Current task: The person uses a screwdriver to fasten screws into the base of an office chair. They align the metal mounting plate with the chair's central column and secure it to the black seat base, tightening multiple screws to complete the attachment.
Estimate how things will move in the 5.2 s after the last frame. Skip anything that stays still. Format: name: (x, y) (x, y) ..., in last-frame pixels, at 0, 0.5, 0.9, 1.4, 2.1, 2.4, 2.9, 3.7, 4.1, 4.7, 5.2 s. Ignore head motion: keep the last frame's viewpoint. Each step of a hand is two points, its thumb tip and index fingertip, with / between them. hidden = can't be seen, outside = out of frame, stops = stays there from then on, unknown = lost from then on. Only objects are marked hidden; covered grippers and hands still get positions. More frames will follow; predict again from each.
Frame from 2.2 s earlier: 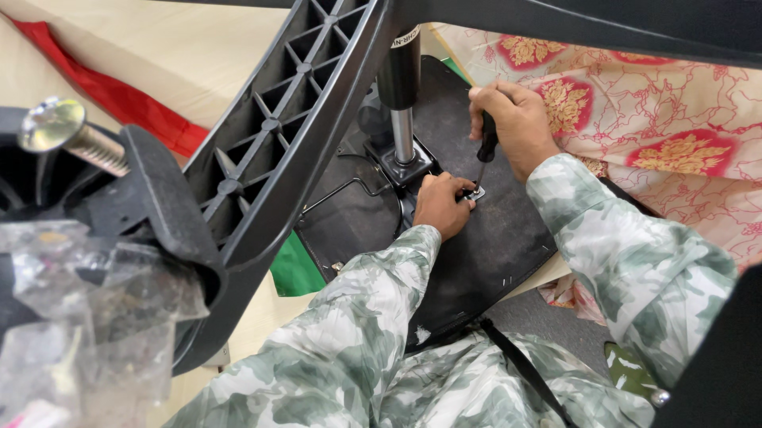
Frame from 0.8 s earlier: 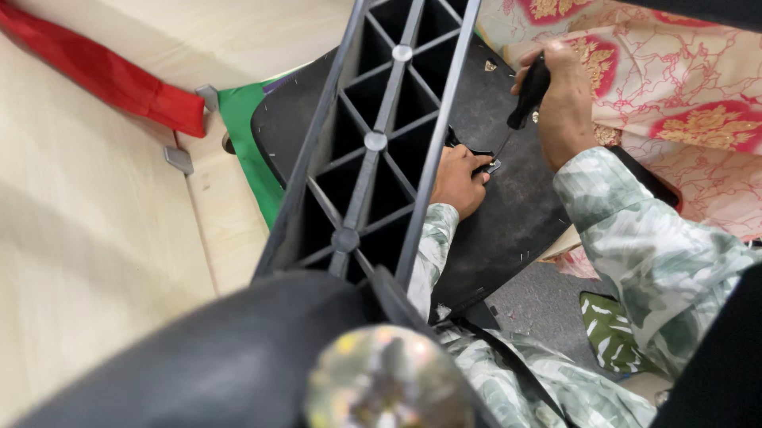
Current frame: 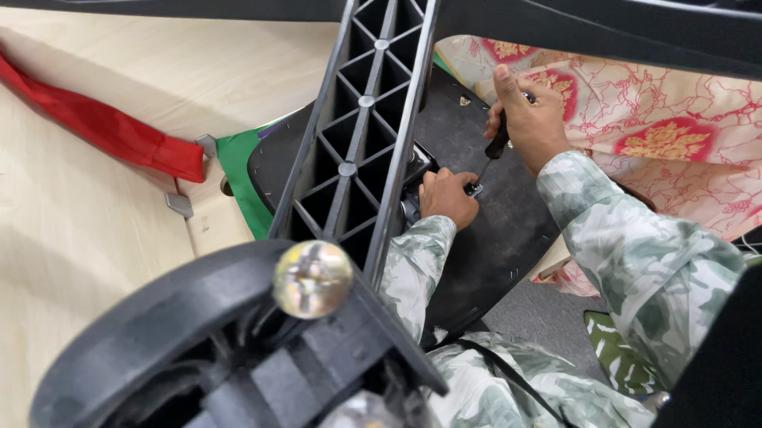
left hand: (468, 199)/(476, 179) (483, 195)/(477, 183) (486, 192)/(481, 183) (484, 188)/(479, 183) (485, 187)/(482, 180) (484, 190)/(482, 180) (480, 190)/(480, 179) (482, 192)/(479, 177) stops
right hand: (503, 73)/(498, 110) (499, 87)/(479, 109) (481, 103)/(479, 112) (504, 72)/(475, 88) (499, 89)/(480, 97) (515, 57)/(492, 89) (486, 99)/(488, 110) (496, 90)/(480, 101) (482, 84)/(469, 71) (495, 80)/(475, 96) (495, 99)/(484, 109)

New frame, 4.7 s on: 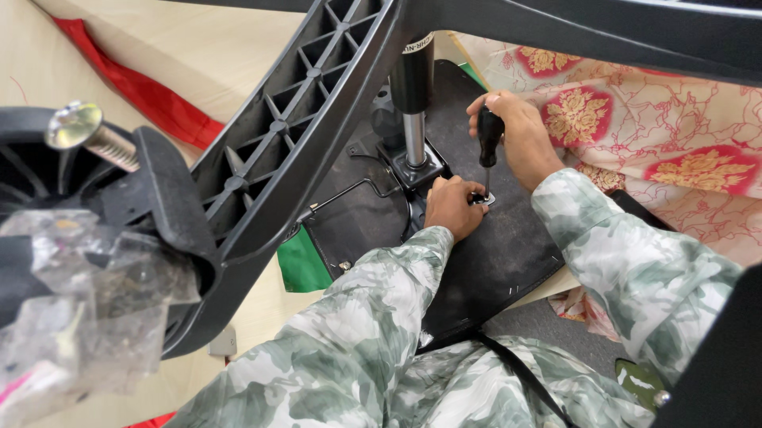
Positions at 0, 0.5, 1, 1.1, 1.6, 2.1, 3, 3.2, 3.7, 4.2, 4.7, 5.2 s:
right hand: (491, 97)/(472, 111) (492, 115)/(481, 123) (511, 87)/(501, 114) (519, 93)/(501, 105) (479, 123)/(492, 136) (502, 96)/(494, 127) (471, 107)/(466, 129) (483, 94)/(482, 126) (499, 107)/(494, 112) (508, 89)/(503, 118) (504, 112)/(492, 122) (503, 114)/(490, 118)

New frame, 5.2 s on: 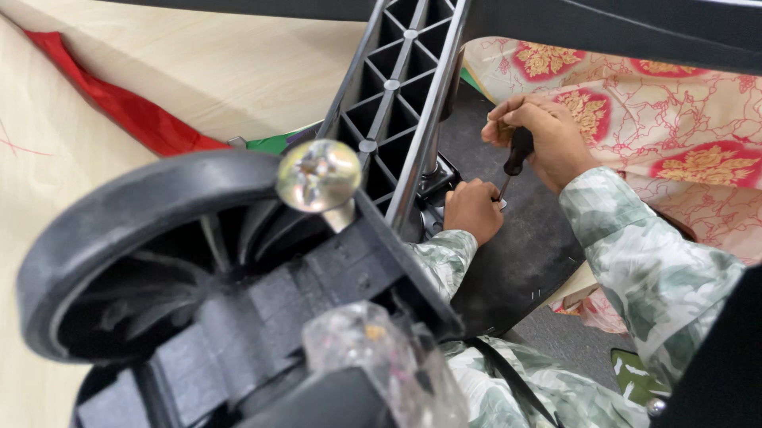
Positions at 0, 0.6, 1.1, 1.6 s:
right hand: (521, 117)/(507, 122) (526, 91)/(515, 109) (512, 105)/(510, 125) (526, 101)/(504, 110)

